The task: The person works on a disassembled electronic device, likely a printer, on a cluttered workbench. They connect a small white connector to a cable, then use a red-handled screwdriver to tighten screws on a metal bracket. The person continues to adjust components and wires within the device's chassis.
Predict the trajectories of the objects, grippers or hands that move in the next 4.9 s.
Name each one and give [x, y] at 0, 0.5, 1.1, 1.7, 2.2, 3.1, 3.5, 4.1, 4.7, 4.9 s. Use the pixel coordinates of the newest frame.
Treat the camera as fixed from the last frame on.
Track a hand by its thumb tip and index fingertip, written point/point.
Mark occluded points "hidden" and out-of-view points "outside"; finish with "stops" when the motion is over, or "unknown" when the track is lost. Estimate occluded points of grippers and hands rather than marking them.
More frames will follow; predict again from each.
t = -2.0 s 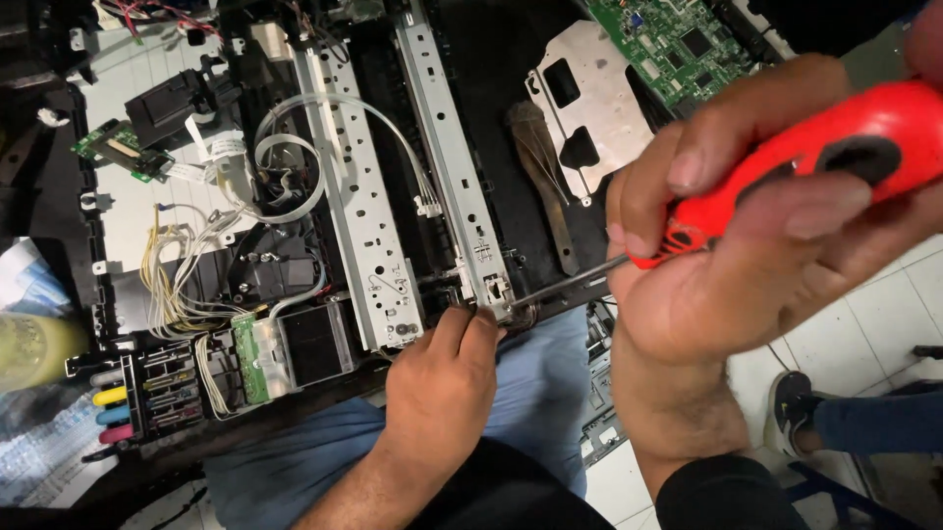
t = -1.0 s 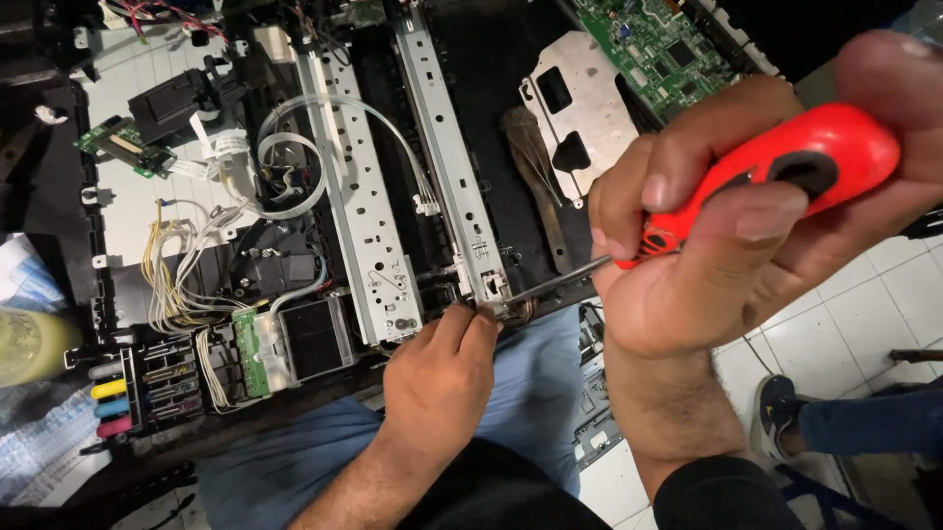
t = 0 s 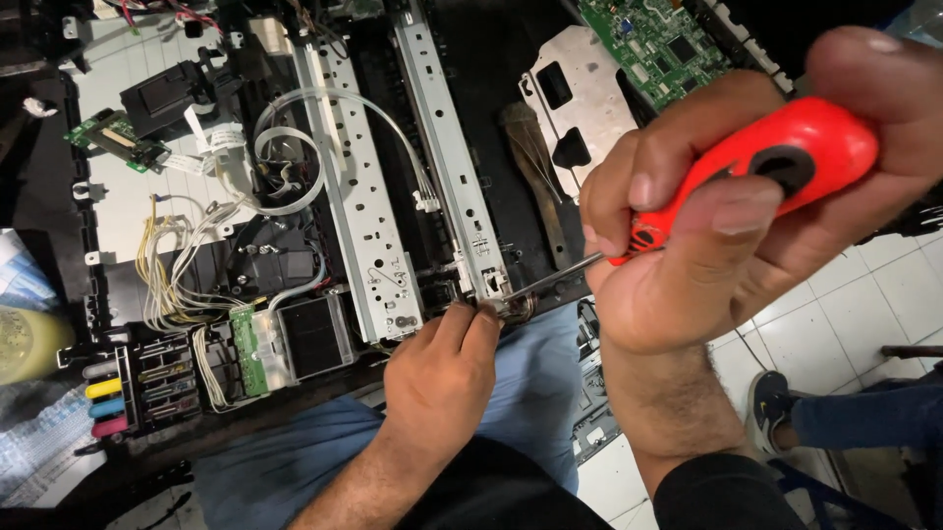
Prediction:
red-handled screwdriver: [687, 206] [699, 242] [818, 210] [769, 204] [674, 246] [648, 221] [636, 225] [609, 196] [648, 198] [656, 214]
left hand: [479, 307]/[483, 325] [487, 305]/[483, 325] [483, 305]/[481, 336] [466, 325]/[485, 336] [474, 318]/[486, 329] [478, 314]/[487, 329] [467, 325]/[486, 324] stops
right hand: [758, 204]/[821, 89] [848, 248]/[770, 182] [851, 224]/[728, 280] outside/[794, 185] outside/[670, 221] [815, 105]/[637, 129] [846, 107]/[624, 149] [612, 59]/[689, 81] [626, 155]/[684, 133] [677, 184]/[643, 116]

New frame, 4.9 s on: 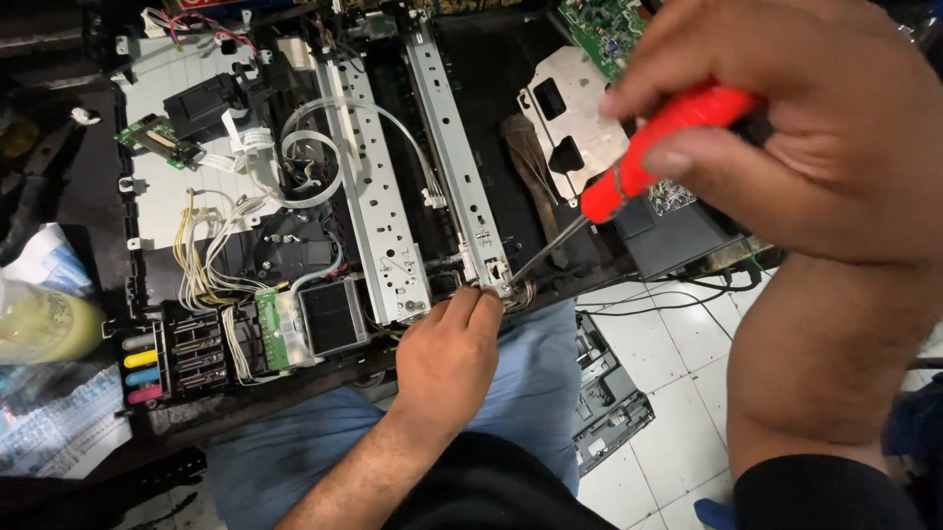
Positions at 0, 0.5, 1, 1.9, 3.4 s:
red-handled screwdriver: [626, 177] [647, 181] [640, 185] [674, 183] [675, 185]
left hand: [473, 310]/[490, 307] [466, 318]/[491, 312] [486, 294]/[490, 315] [516, 313]/[498, 286] [494, 294]/[506, 287]
right hand: [639, 149]/[613, 100] [683, 195]/[691, 124] [784, 119]/[654, 138] [770, 218]/[691, 114] [773, 227]/[711, 117]

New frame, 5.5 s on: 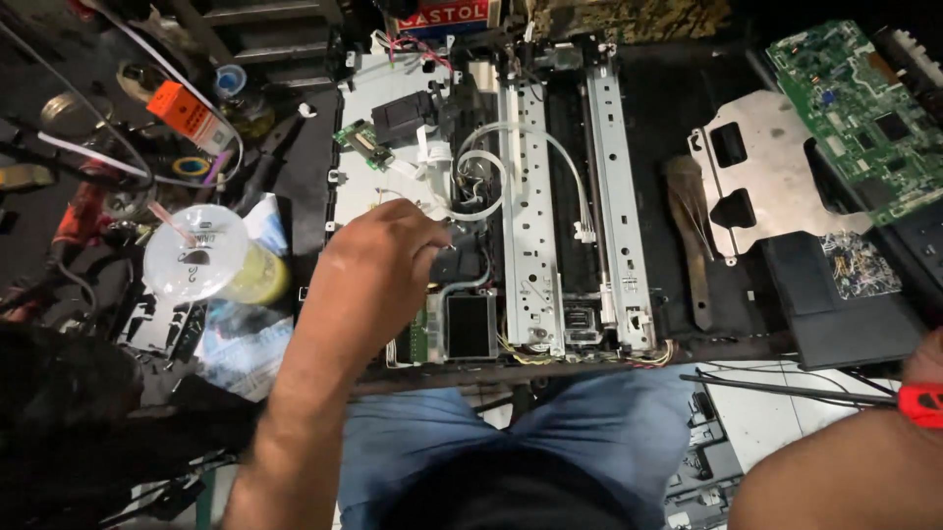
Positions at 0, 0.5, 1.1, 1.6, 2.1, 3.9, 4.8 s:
red-handled screwdriver: hidden hidden [936, 322] outside outside outside outside
left hand: [442, 241]/[450, 239] [446, 254]/[461, 255] [610, 293]/[624, 266] [737, 273]/[737, 246] [717, 274]/[745, 280] [804, 274]/[800, 297] [798, 284]/[729, 281]

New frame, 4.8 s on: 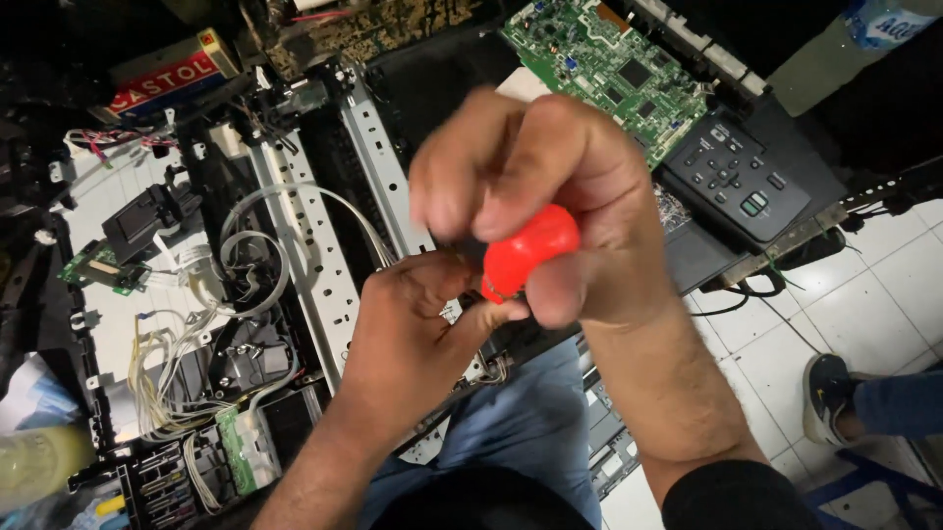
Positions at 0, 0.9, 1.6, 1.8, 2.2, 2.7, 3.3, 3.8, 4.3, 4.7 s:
red-handled screwdriver: [513, 265] [493, 263] [483, 254] [484, 237] [486, 264] [475, 249] [488, 256] [496, 260] [530, 239] [587, 225]
left hand: [525, 306]/[472, 318] [515, 303]/[501, 277] [492, 294]/[494, 289] [510, 294]/[458, 308] [499, 308]/[467, 313] [504, 307]/[487, 290] [475, 305]/[485, 294] [493, 301]/[512, 291] [506, 305]/[507, 279] [528, 305]/[506, 289]
right hand: [544, 305]/[507, 223] [517, 218]/[434, 225] [499, 222]/[402, 161] [462, 242]/[481, 163] [478, 183]/[438, 224] [495, 157]/[370, 174] [536, 253]/[387, 156] [561, 197]/[404, 117] [576, 224]/[456, 152] [595, 242]/[576, 157]

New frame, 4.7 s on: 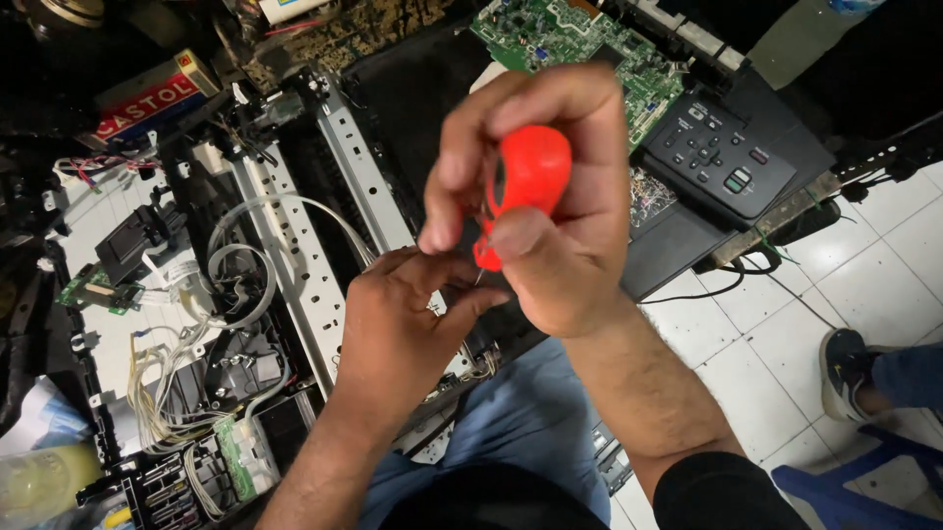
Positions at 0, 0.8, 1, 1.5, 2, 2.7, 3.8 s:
red-handled screwdriver: [508, 206] [552, 216] [571, 211] [555, 227] [571, 224] [556, 232] [501, 227]
left hand: [504, 294]/[482, 280] [436, 300]/[447, 273] [441, 303]/[452, 269] [477, 310]/[484, 287] [482, 306]/[487, 296] [486, 303]/[484, 302] [471, 308]/[459, 297]
right hand: [507, 221]/[500, 140] [685, 112]/[542, 143] [725, 103]/[569, 125] [662, 147]/[525, 176] [694, 145]/[541, 176] [684, 169]/[531, 173] [501, 278]/[501, 165]

